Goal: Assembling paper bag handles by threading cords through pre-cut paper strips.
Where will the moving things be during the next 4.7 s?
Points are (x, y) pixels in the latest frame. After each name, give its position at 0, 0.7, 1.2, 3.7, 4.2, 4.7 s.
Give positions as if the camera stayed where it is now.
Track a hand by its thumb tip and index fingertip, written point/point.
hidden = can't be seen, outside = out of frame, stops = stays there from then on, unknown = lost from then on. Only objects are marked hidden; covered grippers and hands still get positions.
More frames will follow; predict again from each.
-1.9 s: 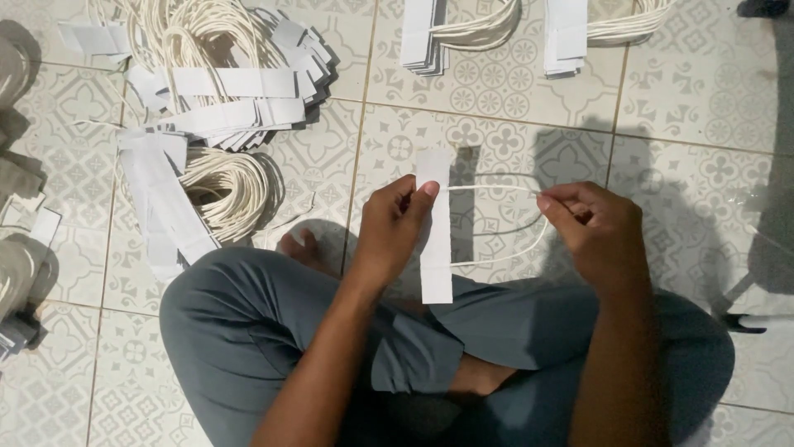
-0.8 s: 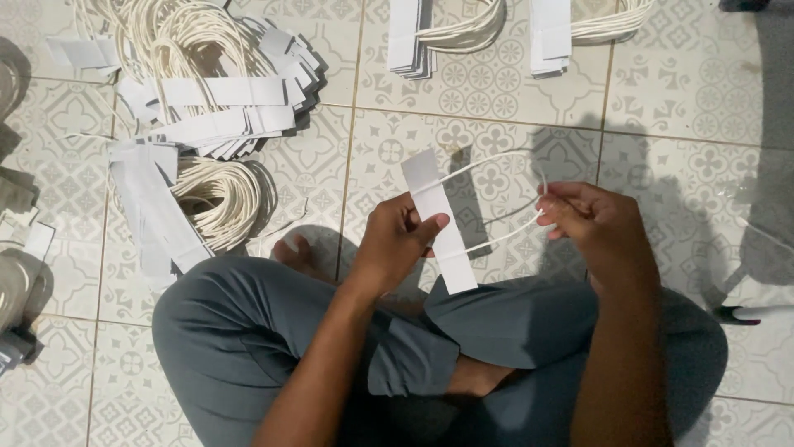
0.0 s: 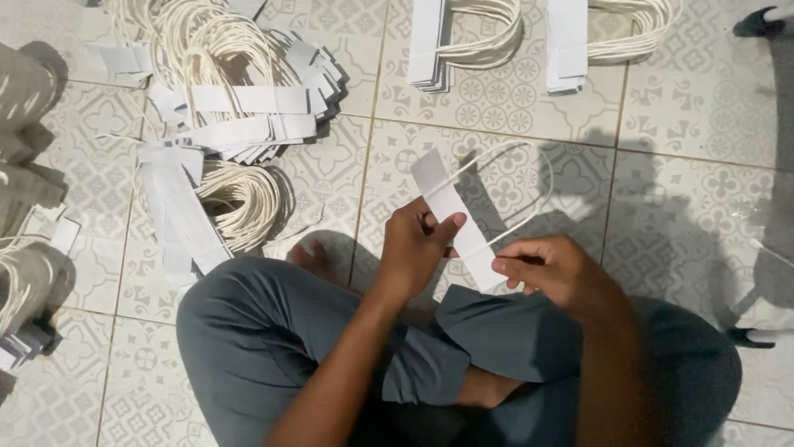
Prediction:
white paper strip handle with cord loop: (466, 215) (441, 22) (442, 9) (437, 30) stops
white paper strip handle with cord loop: (191, 214) (191, 214) (191, 214) (194, 192) (181, 191) (159, 176)
left hand: (456, 218)/(452, 219) (436, 216)/(443, 203) (432, 208)/(440, 198) unknown
right hand: (499, 264)/(497, 264) (438, 84)/(440, 78) (439, 63)/(441, 58) (225, 193)/(232, 190) (215, 190)/(215, 179) (205, 176)/(214, 173)

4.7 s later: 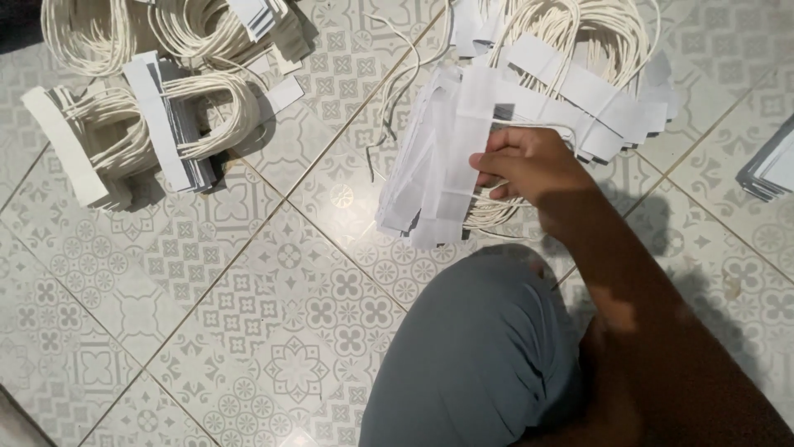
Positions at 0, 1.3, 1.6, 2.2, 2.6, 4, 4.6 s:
white paper strip handle with cord loop: (473, 151) outside outside outside outside outside outside
left hand: (626, 395)/(636, 416) (711, 414)/(703, 415) (718, 414)/(705, 413) (727, 445)/(702, 431) (717, 418)/(700, 419) (713, 409)/(696, 406) (721, 423)/(703, 418)
right hand: (480, 160)/(480, 157) outside/(774, 436) outside outside outside outside/(770, 437) (757, 441)/(757, 434)

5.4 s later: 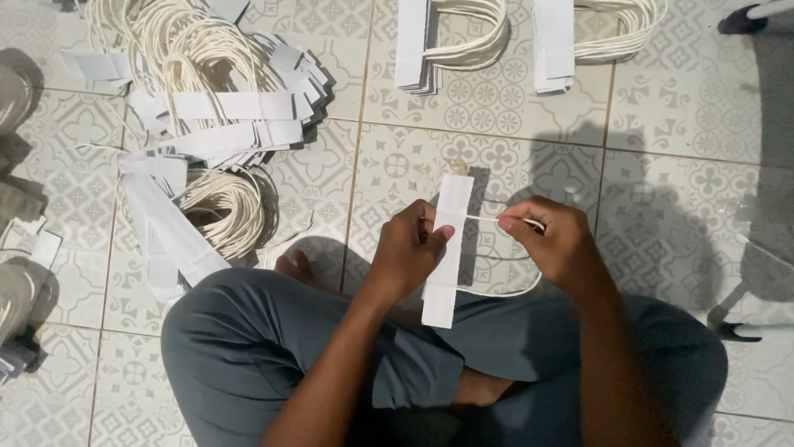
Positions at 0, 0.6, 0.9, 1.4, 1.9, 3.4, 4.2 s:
white paper strip handle with cord loop: (455, 252) (466, 263) (458, 252) (455, 249) (450, 247) (451, 247) (467, 225)
left hand: (446, 227)/(440, 236) (460, 238)/(449, 244) (449, 228)/(440, 237) (447, 224)/(438, 235) (442, 222)/(434, 233) (445, 223)/(436, 233) (465, 230)/(455, 240)
right hand: (504, 222)/(500, 217) (484, 230)/(484, 226) (502, 218)/(501, 227) (506, 216)/(510, 215) (515, 216)/(519, 210) (508, 216)/(506, 213) (552, 191)/(553, 188)

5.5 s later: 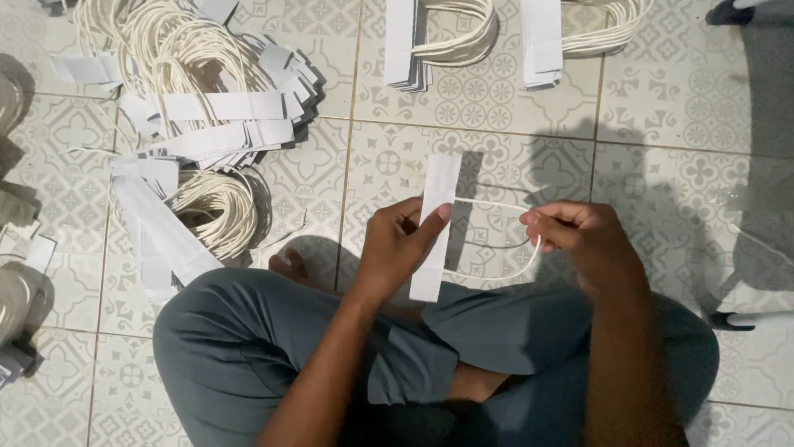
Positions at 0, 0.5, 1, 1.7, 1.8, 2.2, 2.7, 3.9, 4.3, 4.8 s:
white paper strip handle with cord loop: (444, 228) (449, 259) (455, 262) (458, 261) (453, 254) (441, 244) (439, 240) (464, 247) stops
left hand: (437, 211)/(438, 235) (450, 227)/(452, 239) (453, 233)/(453, 246) (458, 231)/(454, 253) (450, 224)/(448, 246) (441, 214)/(439, 237) (433, 211)/(434, 230) (464, 244)/(460, 250) stops
right hand: (529, 215)/(526, 225) (507, 235)/(504, 231) (490, 238)/(490, 236) (478, 233)/(482, 227) (492, 220)/(494, 220) (517, 216)/(516, 213) (527, 218)/(524, 217) (540, 205)/(536, 202) (532, 200)/(536, 196) (539, 205)/(537, 202)

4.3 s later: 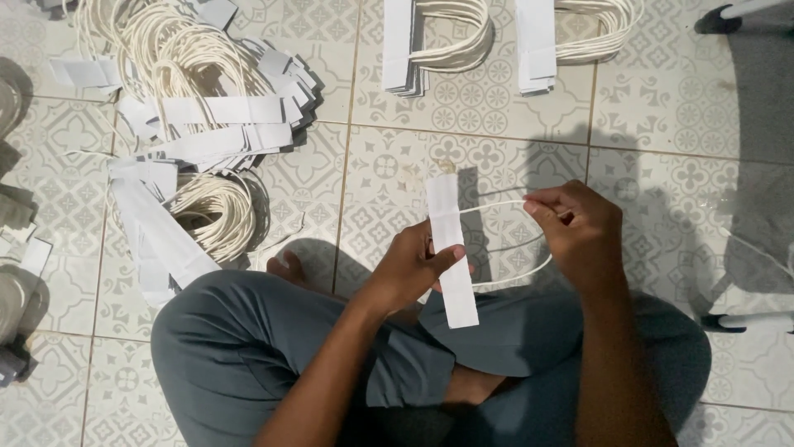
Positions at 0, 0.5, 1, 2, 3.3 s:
white paper strip handle with cord loop: (460, 250) (458, 247) (449, 233) (442, 228) (442, 222)
left hand: (460, 246)/(458, 252) (458, 243)/(455, 250) (453, 229)/(448, 238) (447, 223)/(443, 232) (443, 222)/(438, 230)
right hand: (527, 203)/(531, 198) (534, 208)/(532, 205) (537, 204)/(535, 204) (527, 209)/(522, 207) (516, 210)/(514, 213)

